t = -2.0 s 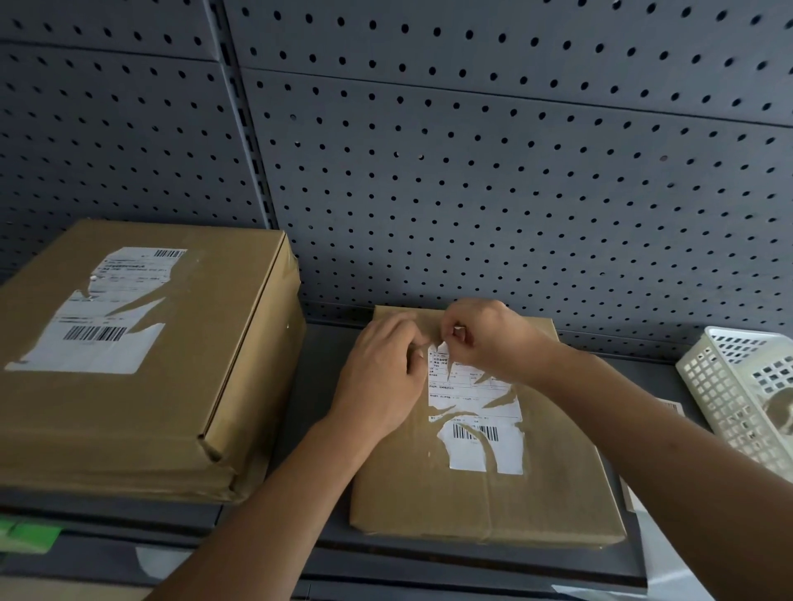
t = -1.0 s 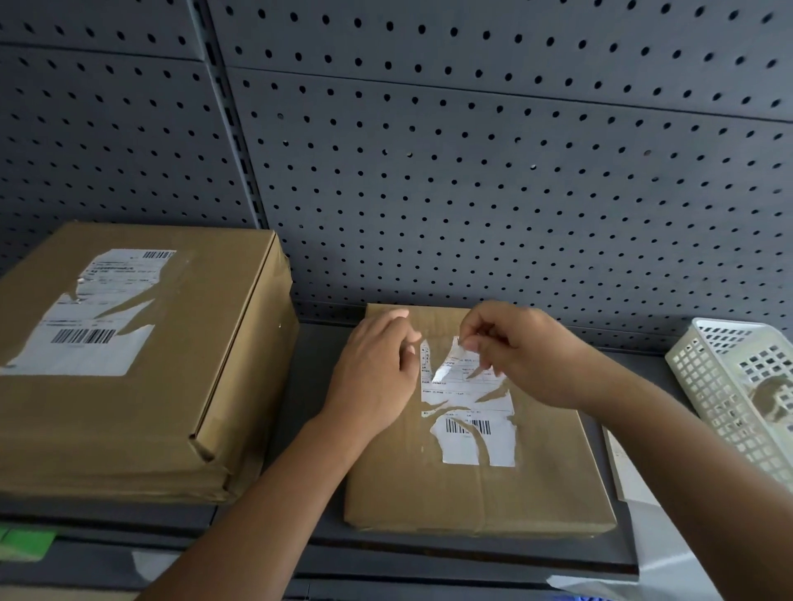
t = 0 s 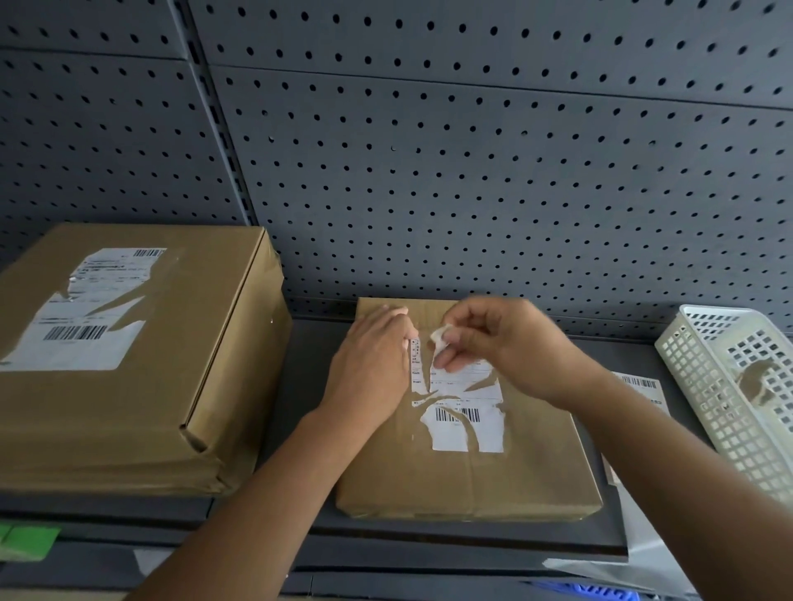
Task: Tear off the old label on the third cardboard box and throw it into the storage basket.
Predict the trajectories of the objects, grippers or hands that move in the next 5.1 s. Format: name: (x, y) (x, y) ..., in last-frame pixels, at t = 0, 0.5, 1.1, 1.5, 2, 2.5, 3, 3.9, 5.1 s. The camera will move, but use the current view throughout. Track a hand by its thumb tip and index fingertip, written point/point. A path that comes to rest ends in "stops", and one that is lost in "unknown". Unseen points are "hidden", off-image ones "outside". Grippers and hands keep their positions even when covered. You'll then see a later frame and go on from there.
small white label scrap: (439, 341) (470, 340) (726, 342) (761, 402) (741, 393) hidden hidden hidden hidden
left hand: (404, 340)/(410, 342) (401, 342)/(409, 344) (424, 344)/(439, 329) (425, 343)/(441, 329) (427, 341)/(448, 327) (418, 339)/(433, 319) (405, 333)/(414, 327) (400, 332)/(403, 331) (400, 333)/(403, 331)
right hand: (447, 336)/(445, 340) (482, 335)/(471, 332) (736, 339)/(733, 330) (790, 404)/(763, 403) (768, 403)/(741, 403) (775, 337)/(756, 329) (466, 328)/(446, 336) (434, 324)/(417, 332) (438, 330)/(419, 334)

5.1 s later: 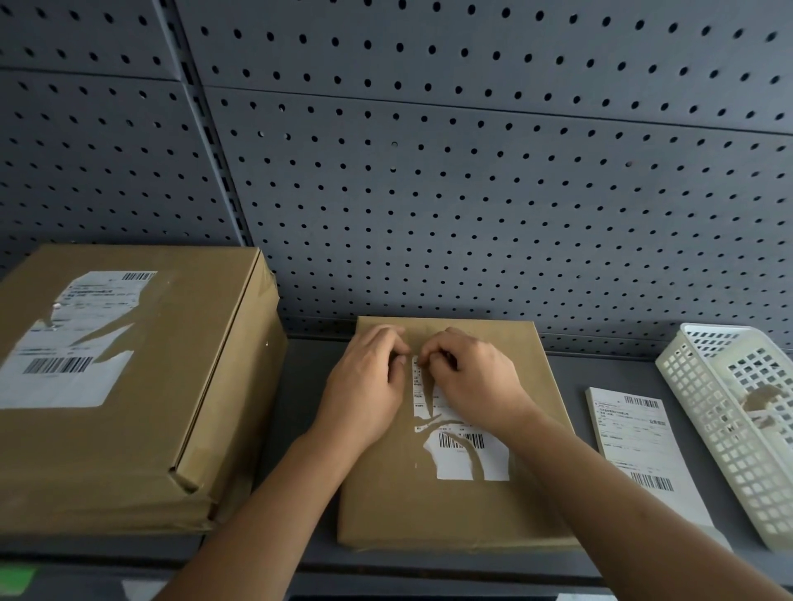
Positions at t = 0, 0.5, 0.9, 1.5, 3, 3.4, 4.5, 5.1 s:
right hand: (438, 353)/(419, 357) (434, 350)/(420, 352) (435, 350)/(418, 357) (434, 346)/(419, 352) (433, 347)/(417, 358) (428, 359)/(413, 357) (430, 359)/(427, 360) (433, 370)/(431, 371)

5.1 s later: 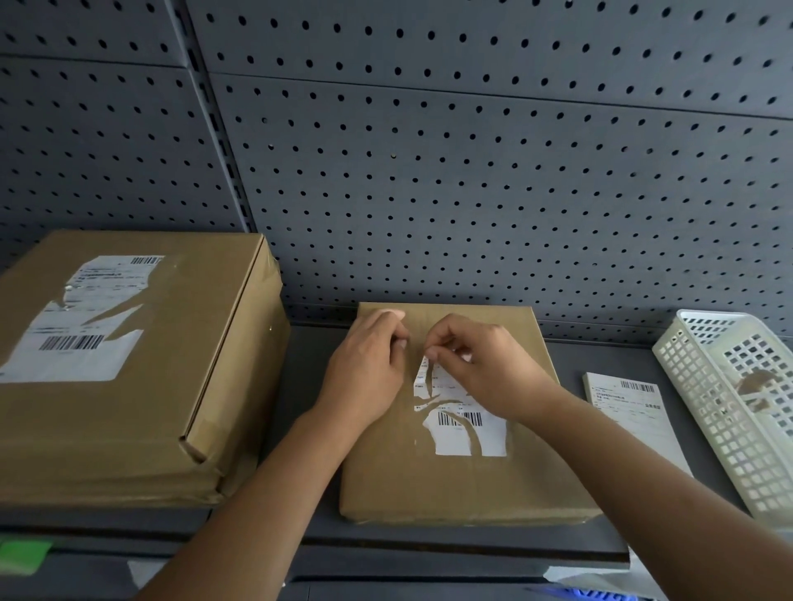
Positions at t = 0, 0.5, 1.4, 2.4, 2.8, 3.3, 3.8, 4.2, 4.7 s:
narrow white label strip: (421, 378) (437, 374) (748, 340) hidden hidden hidden hidden hidden hidden
left hand: (400, 339)/(401, 341) (401, 347)/(416, 348) (419, 347)/(444, 342) (422, 344)/(442, 337) (423, 348)/(438, 341) (420, 350)/(433, 343) stops
right hand: (432, 352)/(431, 353) (448, 343)/(446, 346) (755, 334)/(750, 324) (751, 376)/(730, 361) (590, 340)/(572, 340) (472, 325)/(454, 332) (465, 328)/(451, 337) (466, 325)/(454, 331) (453, 340)/(445, 336)

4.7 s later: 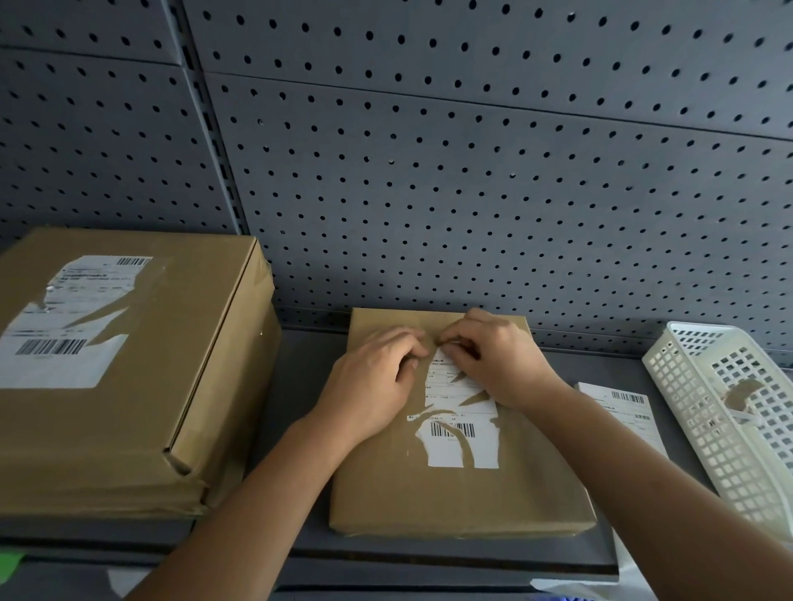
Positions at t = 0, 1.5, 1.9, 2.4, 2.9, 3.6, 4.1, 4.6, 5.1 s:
white label scrap with small barcode: (442, 352) (540, 327) (657, 345) (724, 402) (718, 404) hidden hidden hidden hidden
left hand: (412, 359)/(423, 353) (412, 353)/(431, 346) (407, 361)/(440, 338) (411, 359)/(438, 342) (411, 360)/(439, 343) (416, 358)/(427, 349) (412, 359)/(418, 357) stops
right hand: (447, 348)/(439, 344) (554, 322)/(560, 326) (681, 340)/(674, 324) (735, 410)/(731, 411) (735, 418)/(746, 420) (524, 346)/(504, 346) (455, 346)/(437, 350) (452, 350)/(437, 353) (458, 349)/(443, 352)

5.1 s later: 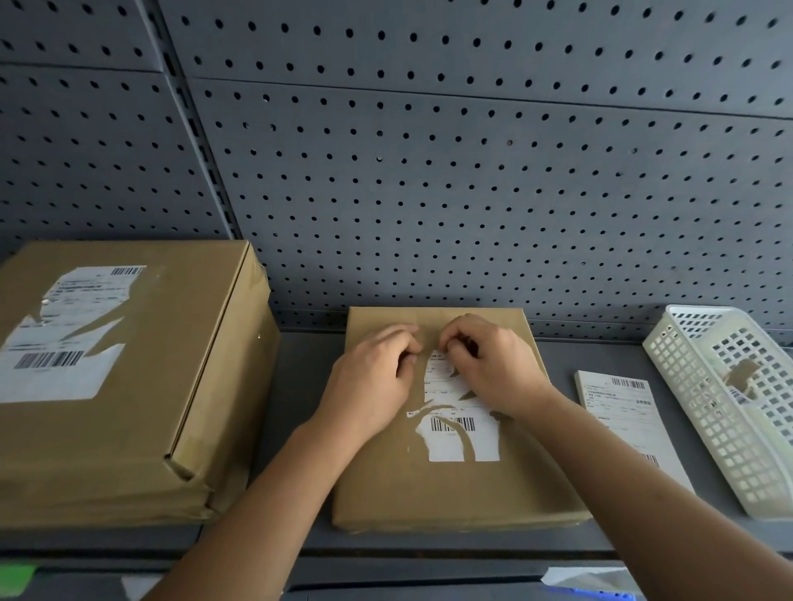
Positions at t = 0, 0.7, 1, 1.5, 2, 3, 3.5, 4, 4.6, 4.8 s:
wide white printed label scrap: (439, 378) (436, 380) (438, 375) (440, 380) (441, 383) (581, 328) (750, 389) (727, 383) hidden hidden
left hand: (409, 355)/(416, 351) (409, 356)/(416, 353) (409, 354)/(416, 353) (408, 354)/(418, 351) (407, 354)/(417, 352) (408, 356)/(429, 349) (412, 358)/(434, 353) (414, 358)/(436, 353) (414, 356)/(437, 349) (412, 355)/(441, 346)
right hand: (455, 343)/(441, 347) (441, 352)/(434, 349) (451, 342)/(446, 343) (453, 353)/(445, 355) (445, 366)/(446, 367) (584, 334)/(578, 308) (756, 372)/(746, 373) (736, 392)/(728, 391) (736, 348)/(717, 335) (598, 337)/(583, 334)

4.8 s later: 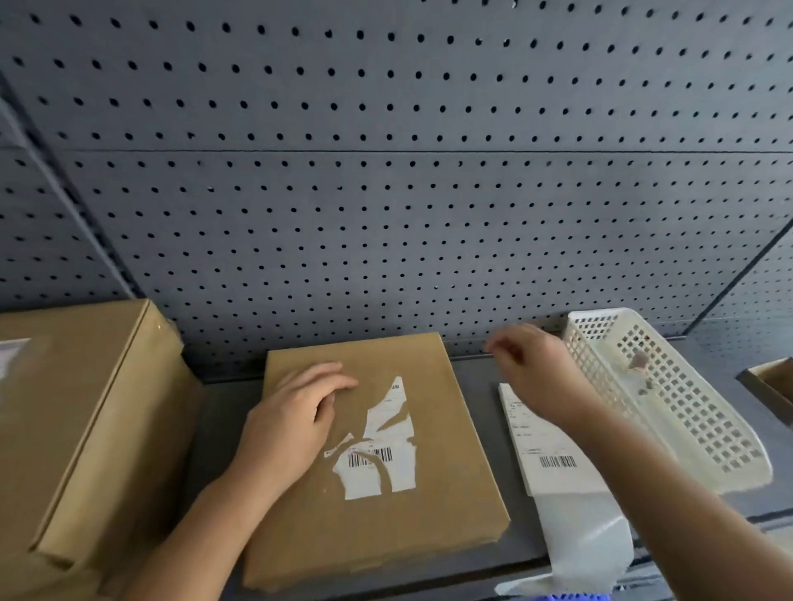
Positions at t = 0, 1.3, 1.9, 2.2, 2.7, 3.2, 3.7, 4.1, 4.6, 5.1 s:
pointed white label scrap: (387, 405) (387, 405) (386, 409) (385, 409) (383, 410) (379, 402) (381, 395) (519, 335) (633, 375) hidden
right hand: (501, 351)/(487, 350) (413, 372)/(403, 379) (407, 376)/(399, 380) (408, 374)/(404, 378) (404, 384)/(400, 388) (379, 415)/(377, 383) (379, 378)/(374, 377) (526, 341)/(520, 322) (642, 377)/(628, 364) (633, 383)/(625, 382)

